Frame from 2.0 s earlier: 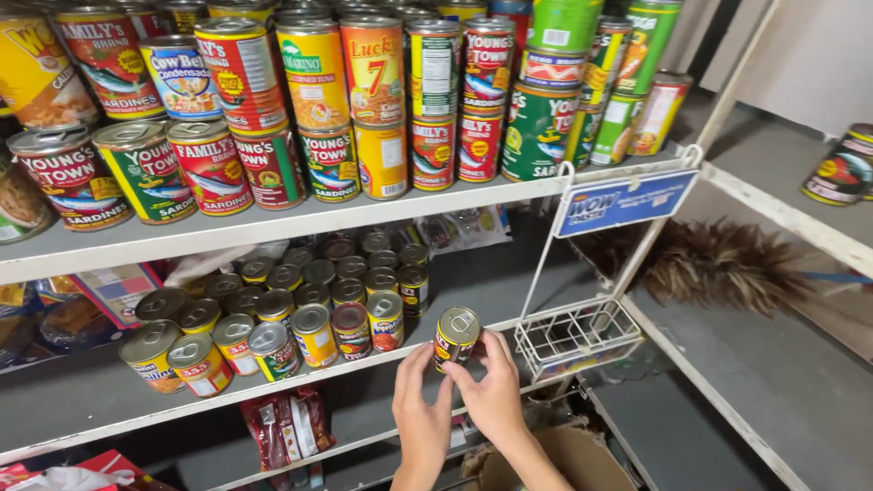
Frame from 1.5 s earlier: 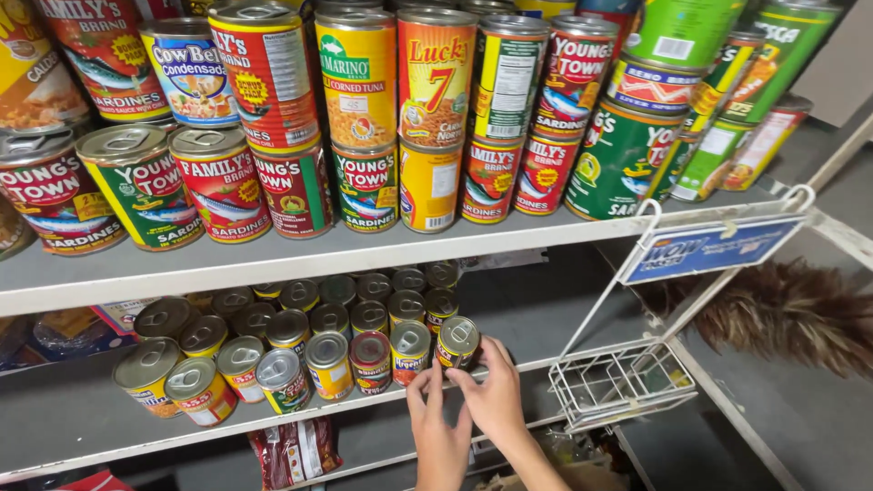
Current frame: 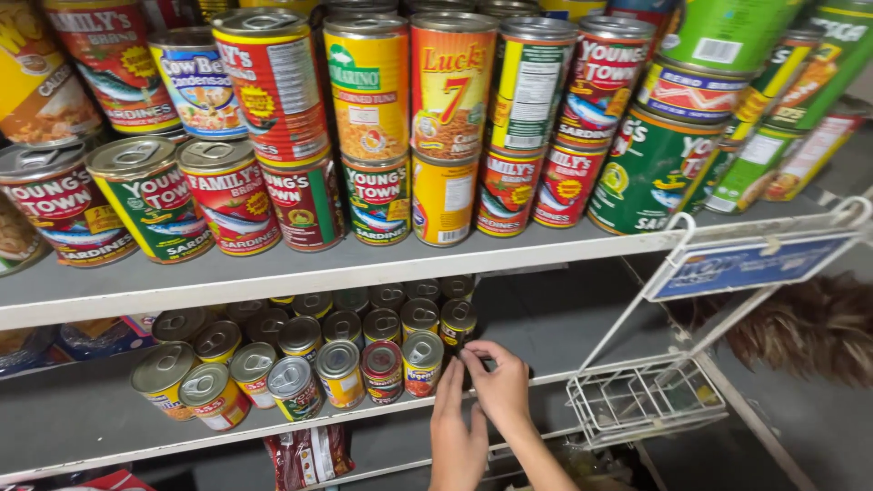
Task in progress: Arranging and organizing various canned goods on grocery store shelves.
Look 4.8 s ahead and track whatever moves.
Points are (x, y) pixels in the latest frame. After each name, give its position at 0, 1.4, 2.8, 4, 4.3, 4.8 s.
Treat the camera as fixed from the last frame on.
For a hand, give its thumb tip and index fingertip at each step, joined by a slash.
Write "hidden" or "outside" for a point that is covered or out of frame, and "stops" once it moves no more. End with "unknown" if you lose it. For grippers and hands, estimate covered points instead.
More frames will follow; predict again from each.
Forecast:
left hand: (474, 408)/(455, 361) outside outside outside outside outside/(868, 382)
right hand: (467, 352)/(469, 346) outside outside outside outside outside

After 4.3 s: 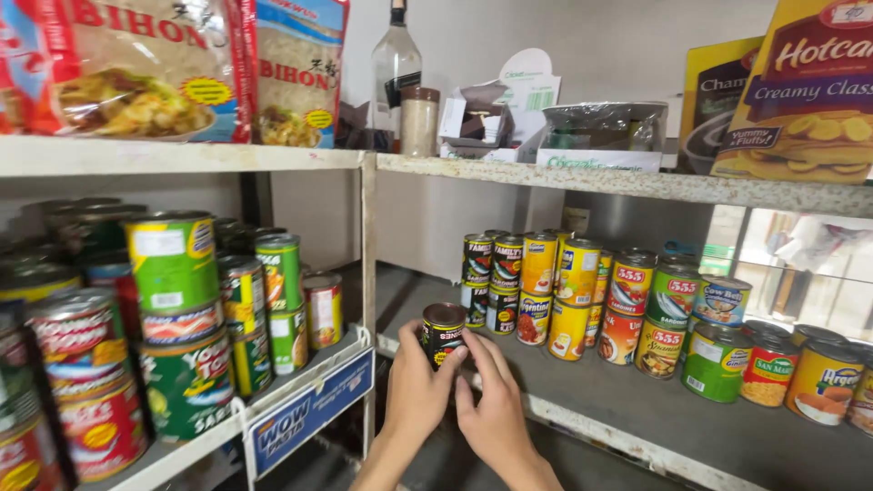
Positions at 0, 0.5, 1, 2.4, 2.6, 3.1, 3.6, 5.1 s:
black can with red rim: (443, 336) (414, 489) outside outside outside outside hidden hidden
left hand: (460, 349)/(421, 324) outside/(380, 461) outside outside outside outside outside outside
right hand: (461, 377)/(467, 331) outside/(448, 471) outside outside outside outside outside outside

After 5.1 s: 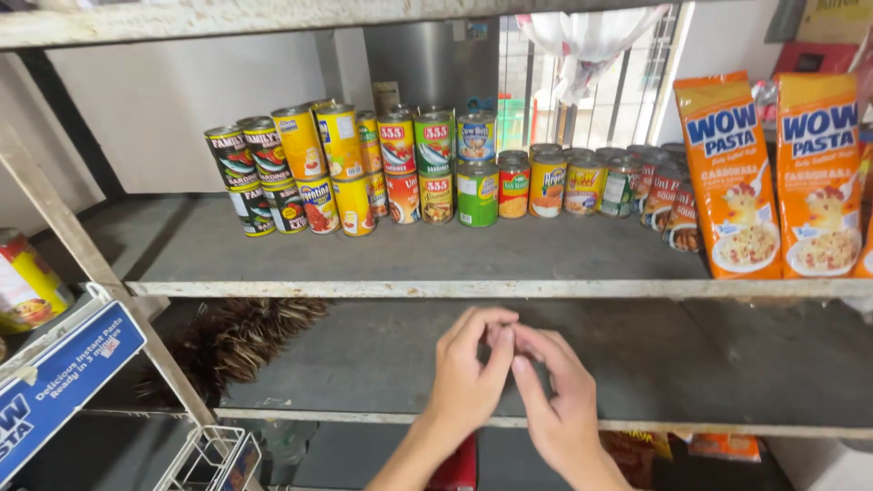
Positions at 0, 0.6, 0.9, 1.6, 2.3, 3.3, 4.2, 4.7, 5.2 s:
yellow Argentina can: (340, 142) (340, 142) (340, 142) (340, 142) (335, 151) (342, 153) (342, 192) (231, 301) outside
left hand: (508, 333)/(509, 318) (420, 228)/(414, 216) (353, 219)/(326, 193) (357, 230)/(309, 176) (369, 229)/(322, 176) (378, 225)/(321, 175) (317, 234)/(304, 209) (218, 359)/(192, 326) outside
right hand: (518, 360)/(516, 331) (467, 249)/(466, 230) (419, 233)/(417, 217) (362, 197)/(368, 166) (356, 211)/(367, 174) (355, 201)/(366, 176) (341, 230)/(358, 210) (239, 343)/(256, 306) outside

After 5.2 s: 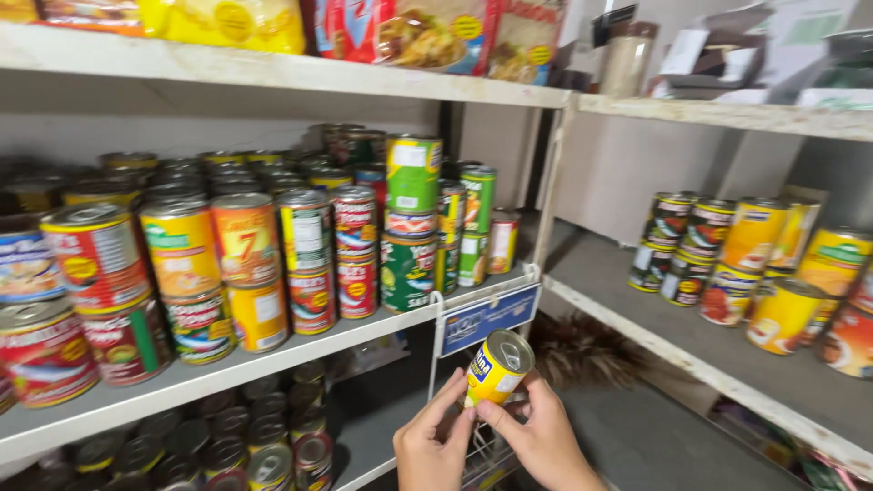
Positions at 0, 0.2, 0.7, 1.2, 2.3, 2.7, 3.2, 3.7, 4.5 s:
yellow Argentina can: (496, 370) (440, 391) (370, 425) (353, 423) (342, 409) stops
left hand: (471, 409)/(463, 377) (419, 433)/(408, 402) (358, 472)/(349, 439) outside/(347, 451) (379, 469)/(351, 423) outside/(411, 433) outside/(581, 438) (748, 400)/(762, 371) (754, 327)/(736, 287)
right hand: (483, 406)/(493, 368) (430, 428)/(438, 390) (366, 457)/(375, 422) (357, 450)/(364, 427) (374, 432)/(366, 410) (426, 443)/(419, 426) (581, 469)/(575, 431) (780, 413)/(775, 393) (788, 324)/(806, 292)

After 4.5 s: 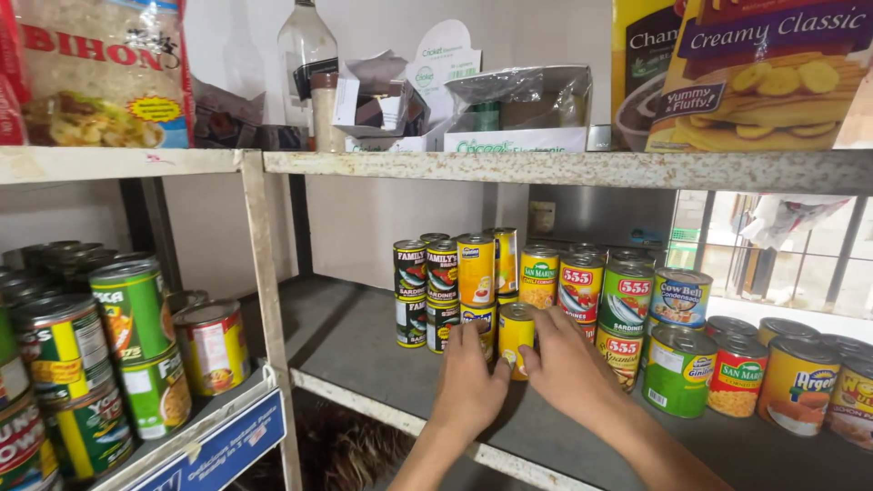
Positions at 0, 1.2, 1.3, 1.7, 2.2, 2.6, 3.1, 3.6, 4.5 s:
yellow Argentina can: (516, 341) (512, 342) (511, 340) (511, 349) (407, 461) outside outside outside outside
left hand: (502, 362)/(480, 322) (512, 358)/(492, 322) (509, 354)/(494, 326) (510, 367)/(494, 327) (415, 473)/(390, 407) outside outside outside outside
right hand: (527, 350)/(533, 312) (517, 370)/(520, 350) (515, 366)/(518, 347) (513, 378)/(517, 349) (427, 473)/(433, 424) outside outside outside outside

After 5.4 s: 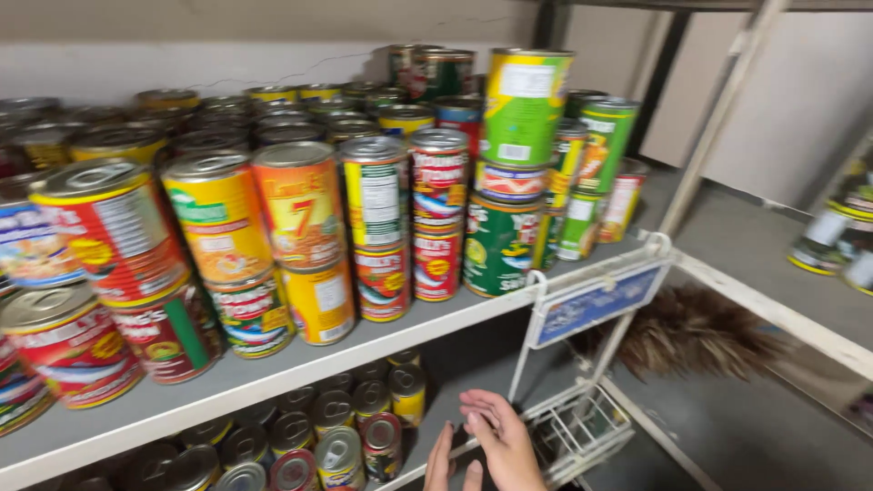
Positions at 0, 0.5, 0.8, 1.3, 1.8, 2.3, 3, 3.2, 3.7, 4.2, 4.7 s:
left hand: (475, 463)/(444, 427) (629, 453)/(610, 401) (798, 430)/(798, 367) outside outside outside outside outside outside outside outside
right hand: (472, 415)/(469, 395) (679, 468)/(682, 436) (868, 472)/outside outside outside outside outside outside outside outside outside

